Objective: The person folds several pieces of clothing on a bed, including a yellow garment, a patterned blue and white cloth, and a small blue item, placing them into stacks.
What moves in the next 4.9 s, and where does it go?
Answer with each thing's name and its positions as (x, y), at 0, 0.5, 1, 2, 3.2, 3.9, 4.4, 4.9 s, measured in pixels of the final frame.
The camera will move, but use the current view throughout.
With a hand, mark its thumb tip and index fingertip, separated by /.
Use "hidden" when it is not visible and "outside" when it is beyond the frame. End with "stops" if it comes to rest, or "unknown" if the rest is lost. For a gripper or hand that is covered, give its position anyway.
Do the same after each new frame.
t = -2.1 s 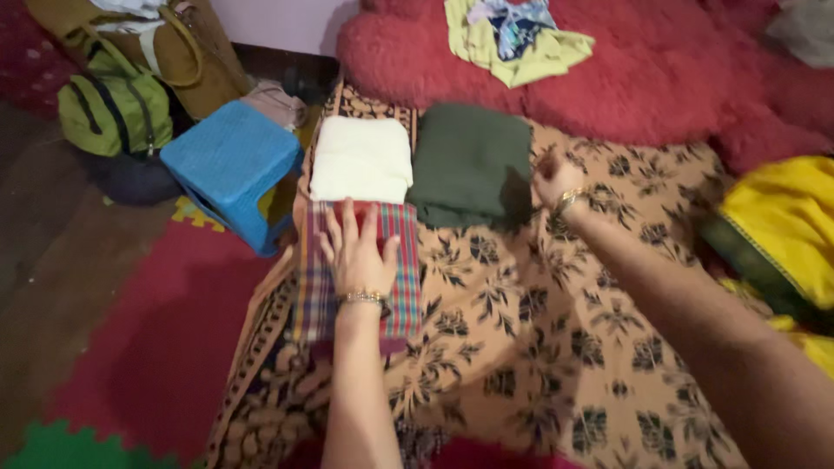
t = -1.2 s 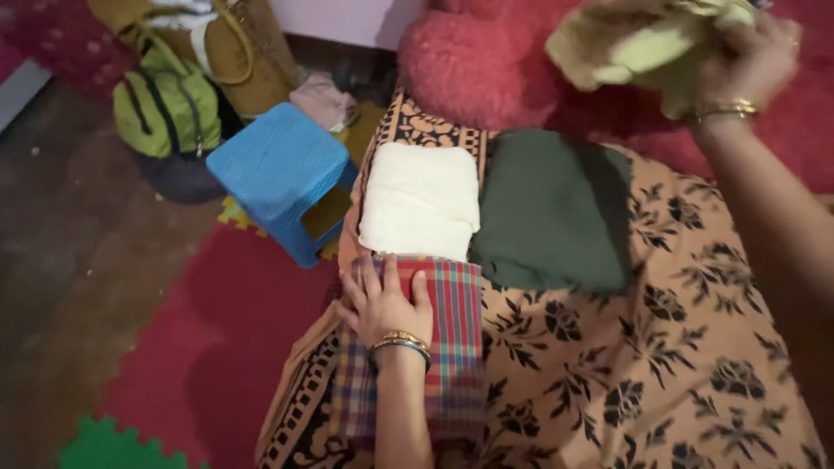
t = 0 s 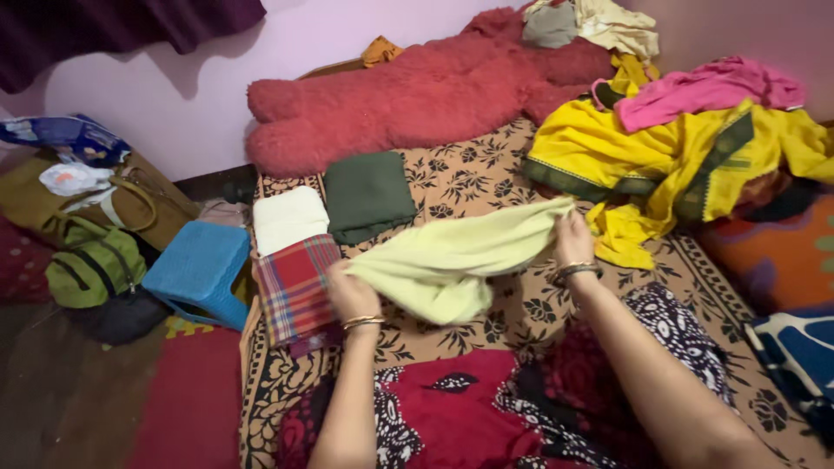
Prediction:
pale yellow garment: (453, 261) (483, 331) (476, 331) (458, 280) (459, 289) (479, 290) (505, 301) (507, 303)
blue and white patterned cloth: hidden hidden hidden (565, 311) (647, 210) (612, 238) stops
left hand: (356, 273)/(350, 265) (428, 319)/(429, 328) (412, 333)/(418, 327) (365, 305)/(366, 288) (397, 307)/(400, 301) (410, 301)/(412, 279) (459, 321)/(467, 326) (464, 315)/(468, 325)
right hand: (556, 215)/(549, 221) (546, 277)/(543, 275) (536, 296)/(543, 277) (583, 254)/(575, 242) (621, 237)/(642, 228) (484, 340)/(474, 301) (495, 314)/(489, 271) (492, 322)/(483, 304)

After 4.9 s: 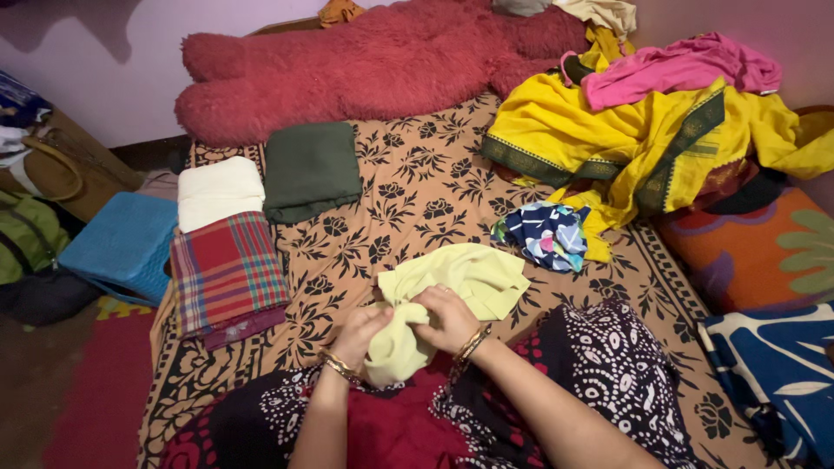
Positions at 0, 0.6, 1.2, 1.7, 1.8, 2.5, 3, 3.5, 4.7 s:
pale yellow garment: (440, 302) (432, 307) (396, 322) (401, 314) (405, 317) (405, 210) (410, 242) (410, 241) (420, 270)
left hand: (392, 315)/(397, 326) (368, 325)/(358, 319) (302, 329)/(309, 333) (285, 328)/(274, 311) (283, 319)/(281, 299) (335, 300)/(339, 292) (389, 332)/(387, 314) (398, 326)/(376, 294) (384, 314)/(361, 310)
right hand: (420, 325)/(410, 305) (421, 338)/(417, 323) (471, 270)/(472, 253) (526, 260)/(521, 247) (530, 254)/(526, 243) (496, 270)/(494, 261) (480, 301)/(482, 289) (473, 287)/(468, 269) (492, 282)/(497, 282)

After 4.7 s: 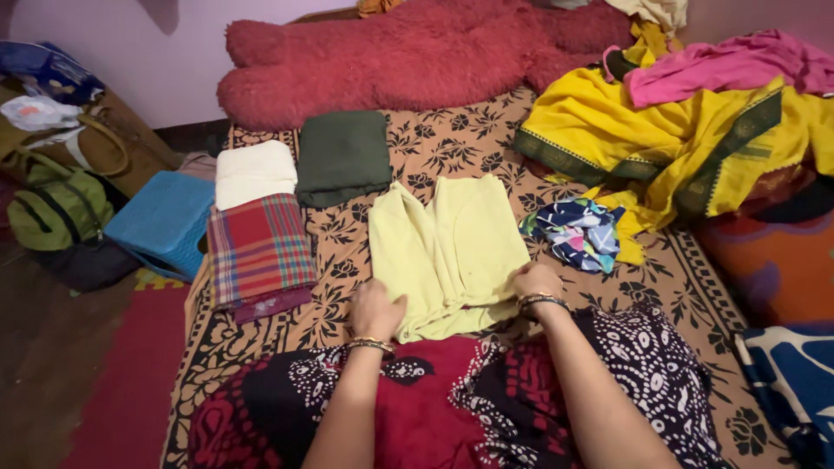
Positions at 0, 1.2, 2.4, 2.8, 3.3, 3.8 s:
pale yellow garment: (446, 258) (441, 251) (416, 256) stops
left hand: (408, 298)/(385, 293) (402, 296)/(390, 276) (427, 295)/(436, 302) (429, 304)/(427, 306) (431, 308)/(422, 317) (434, 310)/(430, 315)
right hand: (517, 275)/(521, 276) (506, 278)/(516, 255) (436, 313)/(432, 270) (430, 322)/(427, 281) (451, 285)/(459, 265) (450, 225)/(451, 213)

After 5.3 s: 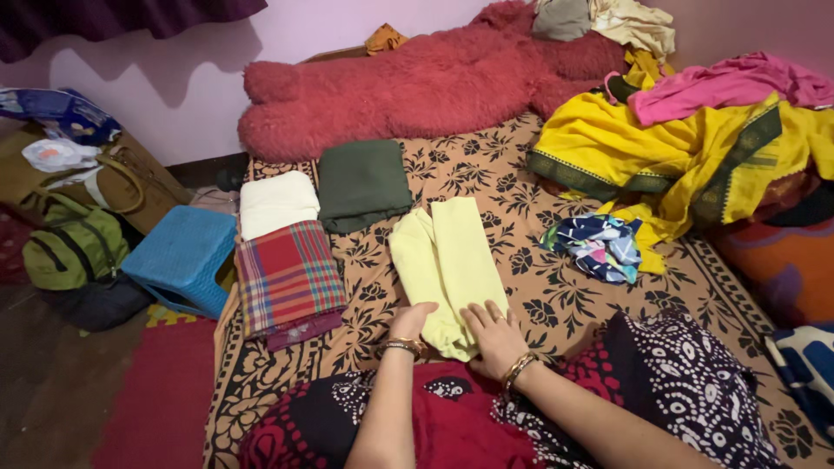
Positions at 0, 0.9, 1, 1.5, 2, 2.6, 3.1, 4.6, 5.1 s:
pale yellow garment: (448, 271) (448, 262) (450, 264) (458, 221) (451, 277) (475, 312) (488, 315) (478, 319) (475, 321)
left hand: (433, 301)/(432, 303) (425, 285)/(434, 274) (415, 278)/(424, 267) (360, 256)/(360, 247) (398, 333)/(383, 327) (409, 374)/(408, 379) (462, 346)/(451, 320) (425, 285)/(429, 279) (411, 301)/(419, 297)
right hand: (473, 362)/(464, 307) (497, 309)/(477, 288) (501, 295)/(485, 273) (522, 167)/(499, 153) (547, 241)/(536, 236) (551, 318)/(539, 312) (545, 331)/(537, 312) (532, 272)/(527, 262) (537, 274)/(534, 274)

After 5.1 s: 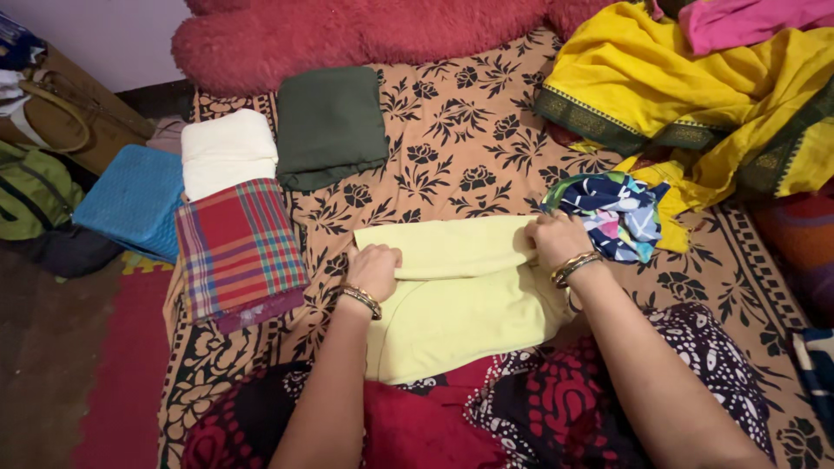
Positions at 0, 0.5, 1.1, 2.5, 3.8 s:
left hand: (385, 270)/(395, 265) (373, 269)/(379, 272) (391, 275)/(391, 278) (467, 322)/(463, 275) (384, 275)/(391, 257)
right hand: (538, 240)/(534, 240) (544, 248)/(540, 248) (535, 251)/(532, 239) (525, 326)/(503, 280) (547, 316)/(530, 294)

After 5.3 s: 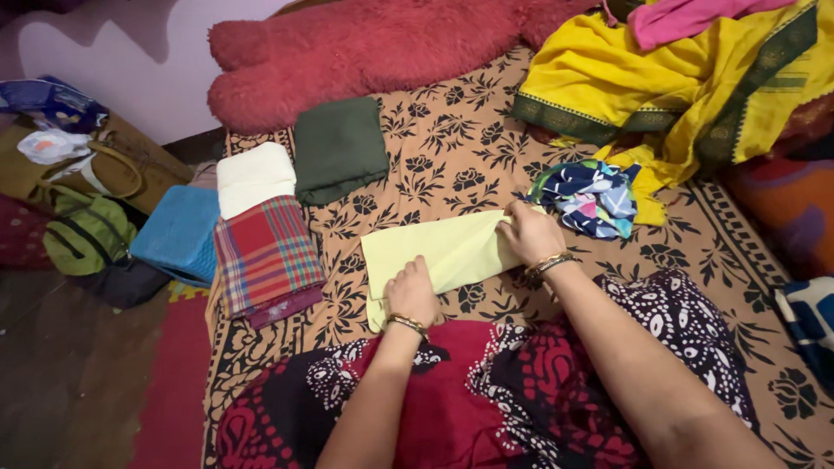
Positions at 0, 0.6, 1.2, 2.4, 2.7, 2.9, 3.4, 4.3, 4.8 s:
left hand: (432, 294)/(416, 261) (394, 280)/(384, 257) (369, 255)/(359, 262) (435, 264)/(414, 231) (402, 251)/(397, 240) (399, 245)/(396, 241) (398, 243)/(388, 232) (448, 259)/(419, 227) (447, 260)/(417, 225)
right hand: (499, 223)/(510, 213) (494, 218)/(511, 212) (493, 215)/(513, 213) (464, 244)/(468, 218) (498, 230)/(511, 214) (507, 237)/(517, 228) (500, 219)/(522, 216) (519, 196)/(541, 215) (446, 261)/(451, 227)

